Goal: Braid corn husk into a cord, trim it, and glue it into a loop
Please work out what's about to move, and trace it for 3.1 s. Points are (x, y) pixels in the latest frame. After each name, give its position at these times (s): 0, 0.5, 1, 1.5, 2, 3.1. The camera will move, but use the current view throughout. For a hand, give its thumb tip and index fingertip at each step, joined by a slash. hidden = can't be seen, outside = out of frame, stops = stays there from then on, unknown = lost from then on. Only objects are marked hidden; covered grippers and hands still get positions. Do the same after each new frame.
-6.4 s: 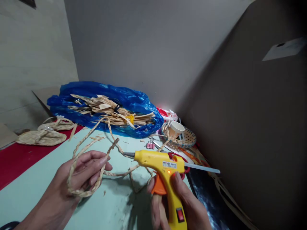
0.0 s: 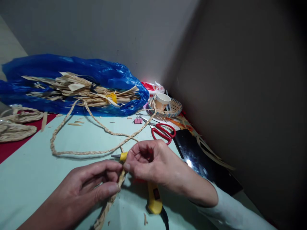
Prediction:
short braided corn husk cord: (111, 199) (112, 181) (110, 180) (113, 178) (113, 178) (111, 173)
left hand: (122, 179)/(121, 171) (116, 179)/(119, 179) (104, 183)/(113, 182) (112, 180)/(116, 173) (109, 183)/(115, 179) (111, 173)/(110, 170)
right hand: (125, 175)/(128, 170) (122, 174)/(127, 175) (105, 188)/(113, 178) (113, 170)/(119, 175) (107, 182)/(114, 179) (108, 172)/(116, 168)

